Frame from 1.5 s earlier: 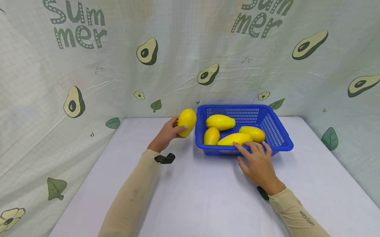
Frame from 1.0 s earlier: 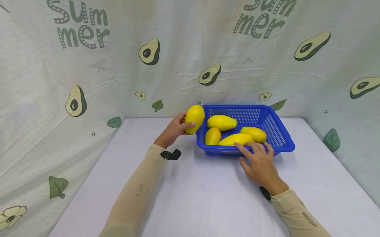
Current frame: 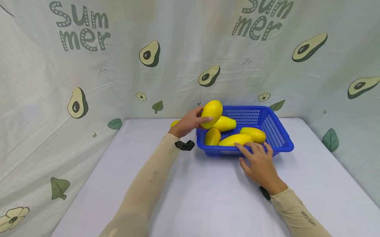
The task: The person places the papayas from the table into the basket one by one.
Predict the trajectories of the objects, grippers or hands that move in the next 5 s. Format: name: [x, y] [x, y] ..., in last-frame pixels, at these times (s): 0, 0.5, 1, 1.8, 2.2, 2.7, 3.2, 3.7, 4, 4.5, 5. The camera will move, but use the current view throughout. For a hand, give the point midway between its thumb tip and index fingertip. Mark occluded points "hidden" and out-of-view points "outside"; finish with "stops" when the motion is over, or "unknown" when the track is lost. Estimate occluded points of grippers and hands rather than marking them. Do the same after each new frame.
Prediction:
yellow papaya: [211, 114] [220, 112] [227, 113] [239, 109] [244, 107] [249, 99] [252, 100] [261, 99] [266, 99] [251, 122] [251, 122]
left hand: [213, 113] [222, 112] [230, 112] [243, 108] [247, 107] [251, 100] [252, 101] [260, 100] [264, 99] [246, 103] [216, 101]

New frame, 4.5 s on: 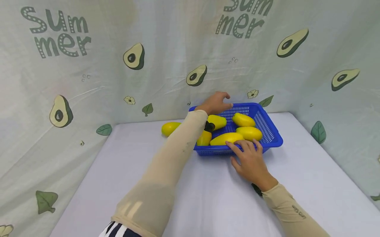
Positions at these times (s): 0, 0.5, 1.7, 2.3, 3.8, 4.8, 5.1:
yellow papaya with green tip: [171, 129] [171, 129] [171, 129] [172, 128] [171, 125] [169, 119] [170, 118]
left hand: [233, 101] [204, 101] [176, 121] [175, 128] [171, 126] [171, 119] [171, 118]

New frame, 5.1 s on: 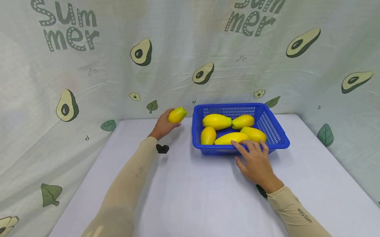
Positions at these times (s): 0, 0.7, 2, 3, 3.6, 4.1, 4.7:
yellow papaya with green tip: [177, 115] [179, 112] [199, 104] [227, 104] [230, 100] [229, 126] [229, 126]
left hand: [177, 116] [179, 113] [201, 104] [229, 104] [233, 101] [231, 99] [221, 101]

